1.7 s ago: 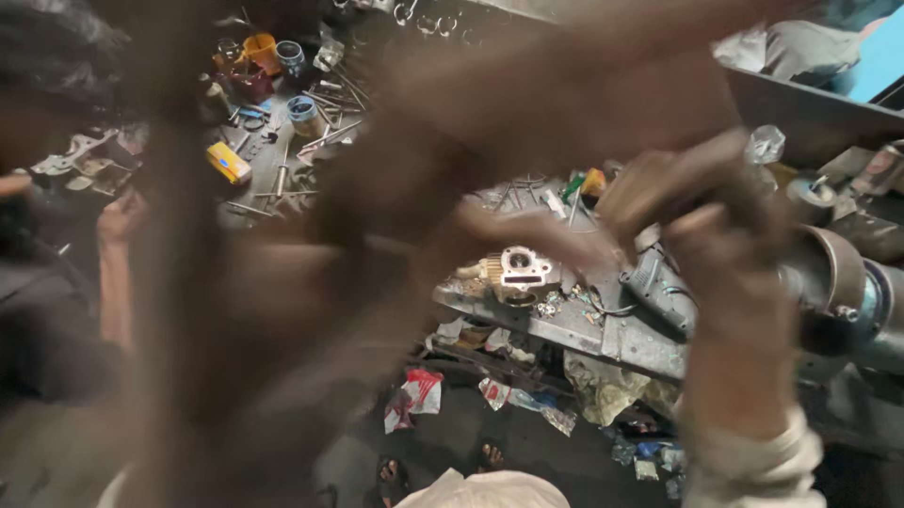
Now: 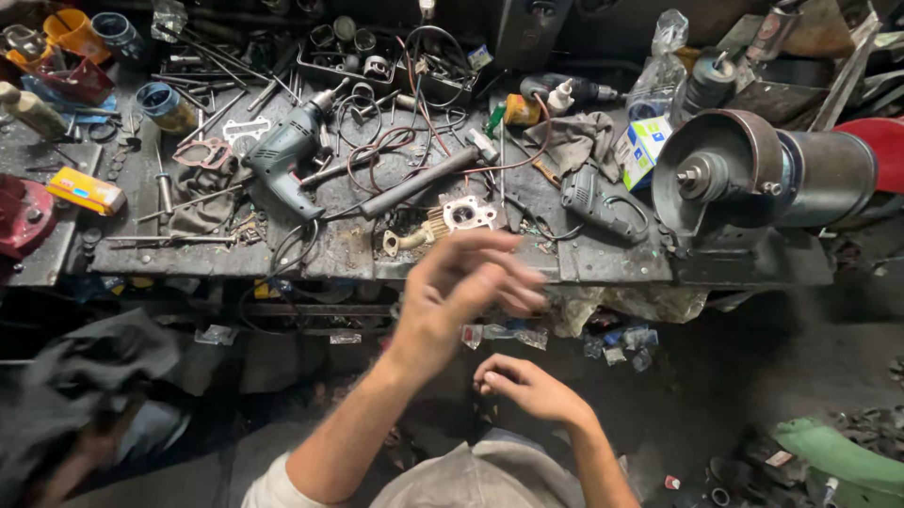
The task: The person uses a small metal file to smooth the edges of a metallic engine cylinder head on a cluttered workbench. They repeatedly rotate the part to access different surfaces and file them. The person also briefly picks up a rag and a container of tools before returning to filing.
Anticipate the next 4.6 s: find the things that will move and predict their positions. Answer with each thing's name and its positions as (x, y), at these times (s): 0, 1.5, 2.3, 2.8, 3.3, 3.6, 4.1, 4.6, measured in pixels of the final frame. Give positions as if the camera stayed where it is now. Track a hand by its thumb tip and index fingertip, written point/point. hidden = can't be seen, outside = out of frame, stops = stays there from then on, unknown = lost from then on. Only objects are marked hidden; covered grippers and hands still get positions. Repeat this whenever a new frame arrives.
finned metal engine cylinder head: (460, 219) (464, 283) (460, 329) (466, 347) (433, 339) (429, 326) (429, 329) (409, 313)
small flat metal file: (533, 159) (533, 159) (533, 159) (533, 159) (533, 159) (439, 207) (401, 242) (198, 178)
left hand: (473, 287)/(484, 267) (396, 323)/(385, 312) (408, 354)/(403, 347) (445, 383)/(420, 348) (432, 379)/(397, 337) (427, 362)/(401, 328) (425, 365)/(408, 336) (416, 350)/(389, 323)
right hand: (488, 380)/(482, 385) (495, 295)/(508, 269) (503, 314)/(506, 298) (499, 318)/(497, 310) (506, 278)/(504, 260) (507, 264)/(510, 254) (518, 308)/(510, 307) (442, 325)/(444, 316)

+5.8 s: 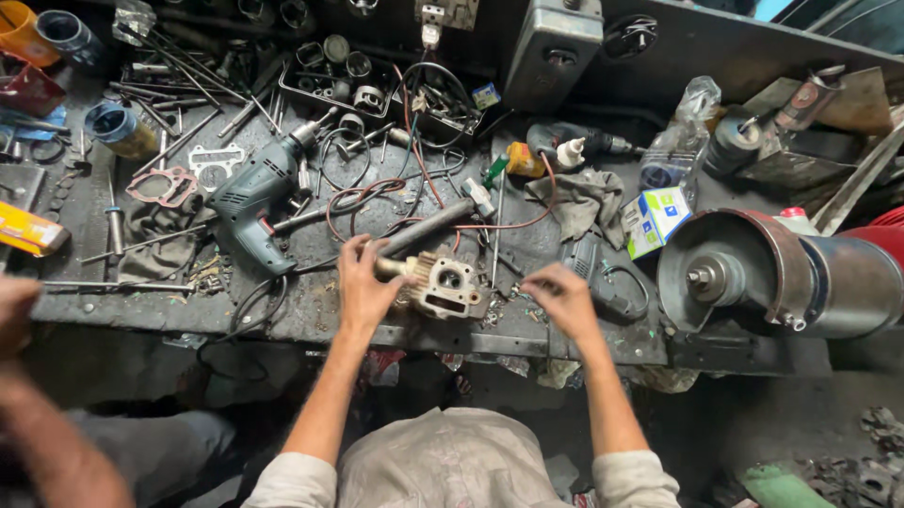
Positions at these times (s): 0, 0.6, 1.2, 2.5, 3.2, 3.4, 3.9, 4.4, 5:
finned metal engine cylinder head: (441, 284) (448, 269) (463, 278) (466, 283) (464, 292) (462, 294) (462, 278) (460, 265) (454, 268)
small flat metal file: (520, 281) (524, 278) (509, 304) (520, 297) (522, 284) (523, 278) (577, 237) (512, 296) (491, 292)
left hand: (414, 283)/(389, 243) (412, 238)/(385, 239) (447, 234)/(436, 217) (457, 244)/(456, 237) (478, 250)/(471, 231) (477, 248)/(469, 231) (445, 271)/(428, 277) (462, 266)/(447, 236) (460, 268)/(463, 239)
right hand: (525, 287)/(528, 280) (492, 302)/(499, 298) (490, 317)/(496, 313) (503, 308)/(510, 305) (495, 292)/(501, 283) (494, 289)/(500, 279) (528, 266)/(535, 262) (474, 296)/(476, 291) (468, 294)/(471, 290)

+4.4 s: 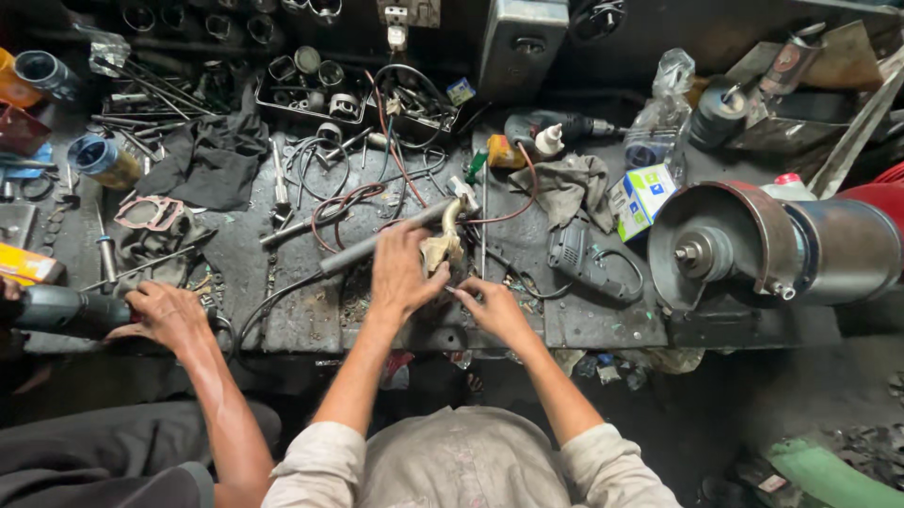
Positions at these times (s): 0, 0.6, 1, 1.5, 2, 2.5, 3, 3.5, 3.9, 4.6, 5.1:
small flat metal file: (460, 294) (455, 291) (454, 294) (455, 287) (467, 286) (455, 277) (445, 288) (450, 271) (484, 268) (475, 281) (462, 289)
left hand: (444, 265)/(426, 237) (444, 268)/(444, 238) (443, 265)/(442, 236) (445, 265)/(447, 237) (443, 253)/(445, 242) (437, 244)/(439, 233) (432, 248)/(433, 237) (435, 249)/(437, 239) (443, 251)/(446, 241) (451, 245)/(454, 236) (455, 241)/(459, 231)
right hand: (462, 294)/(464, 289) (456, 292)/(460, 289) (454, 290)/(458, 287) (458, 286)/(464, 284) (453, 285)/(464, 289) (447, 275)/(463, 278) (443, 286)/(450, 283) (443, 284)/(456, 281) (451, 285)/(468, 285) (468, 292)/(470, 289) (463, 283)/(470, 287)

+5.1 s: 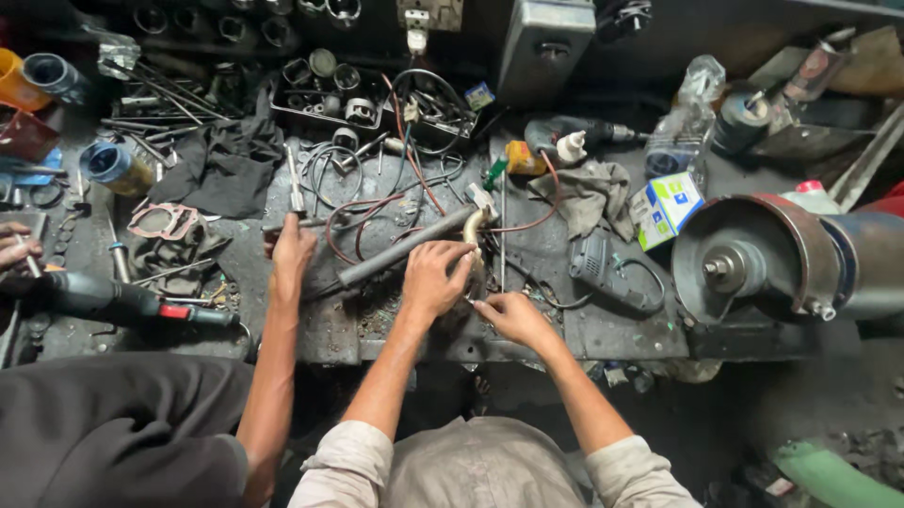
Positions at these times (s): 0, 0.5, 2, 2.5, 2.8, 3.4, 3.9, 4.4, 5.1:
finned metal engine cylinder head: (463, 278) (464, 275) (468, 310) (483, 317) (490, 317) (500, 312) (498, 307) (490, 306) (482, 310)
small flat metal file: (476, 303) (483, 283) (477, 292) (501, 311) (513, 305) (519, 298) (515, 293) (506, 290) (518, 299)
left hand: (467, 255)/(471, 245) (472, 251)/(472, 242) (418, 314)/(413, 316) (466, 348)/(456, 299) (468, 346)/(457, 299) (482, 345)/(470, 297) (480, 343)/(466, 297) (478, 346)/(454, 294) (465, 345)/(449, 314)
right hand: (477, 297)/(484, 301) (480, 288)/(487, 291) (487, 295)/(487, 288) (503, 313)/(505, 302) (512, 308)/(514, 299) (528, 300)/(527, 294) (520, 302)/(523, 295) (520, 303)/(512, 293) (513, 317)/(513, 308)

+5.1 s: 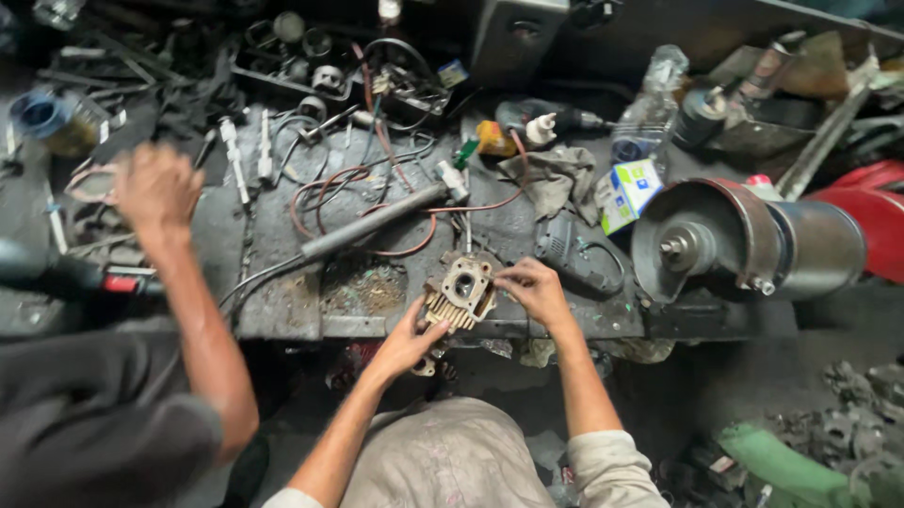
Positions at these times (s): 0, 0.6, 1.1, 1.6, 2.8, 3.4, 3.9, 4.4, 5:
finned metal engine cylinder head: (462, 291) (453, 294) (451, 296) (454, 300) (448, 313) (449, 310) (445, 308) (443, 309) (446, 302)
small flat metal file: (499, 281) (498, 297) (492, 311) (491, 317) (488, 317) (491, 302) (486, 286) (478, 282) (480, 280)
left hand: (446, 325)/(428, 294) (438, 330)/(421, 303) (437, 330)/(415, 303) (438, 333)/(418, 307) (422, 338)/(408, 293) stops
right hand: (494, 298)/(494, 289) (499, 303)/(498, 296) (496, 317)/(495, 310) (492, 315)/(495, 308) (489, 315)/(486, 307) (491, 303)/(489, 295) (483, 291)/(483, 285) (477, 290)/(478, 283) (475, 285)/(477, 278)

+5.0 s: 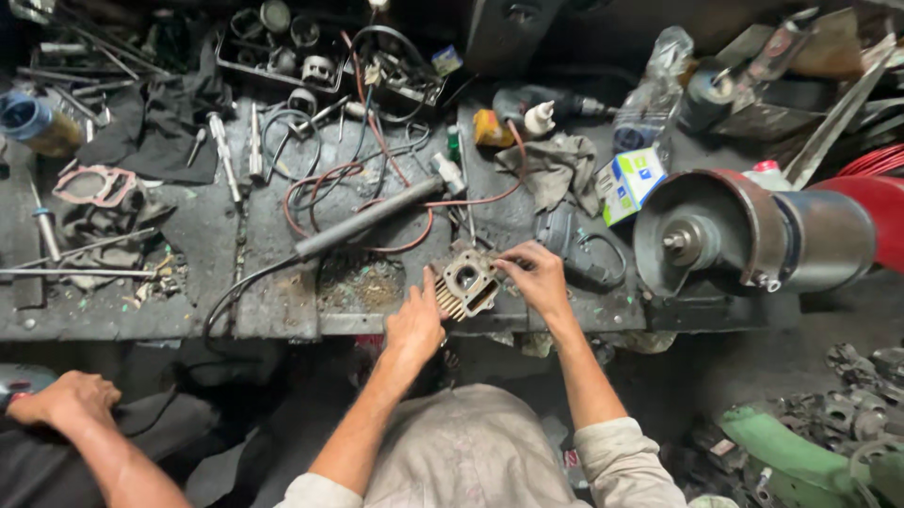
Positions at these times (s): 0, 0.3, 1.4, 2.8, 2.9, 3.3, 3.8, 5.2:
finned metal engine cylinder head: (466, 284) (468, 291) (460, 278) (454, 272) (455, 269) (462, 269) (470, 267) (455, 264)
small flat metal file: (503, 262) (485, 273) (474, 270) (471, 267) (475, 260) (478, 263) (486, 264) (486, 255)
left hand: (443, 324)/(423, 273) (451, 321)/(435, 275) (441, 313)/(425, 273) (455, 311)/(413, 287) (454, 311)/(413, 287) (460, 310)/(419, 286) (467, 308)/(426, 281) (438, 300)/(420, 253)
right hand: (497, 268)/(500, 261) (476, 277)/(481, 270) (471, 264)/(476, 260) (469, 269)/(474, 264) (471, 267)/(476, 264) (478, 267)/(482, 262) (484, 267)/(489, 260) (491, 256)/(486, 246)

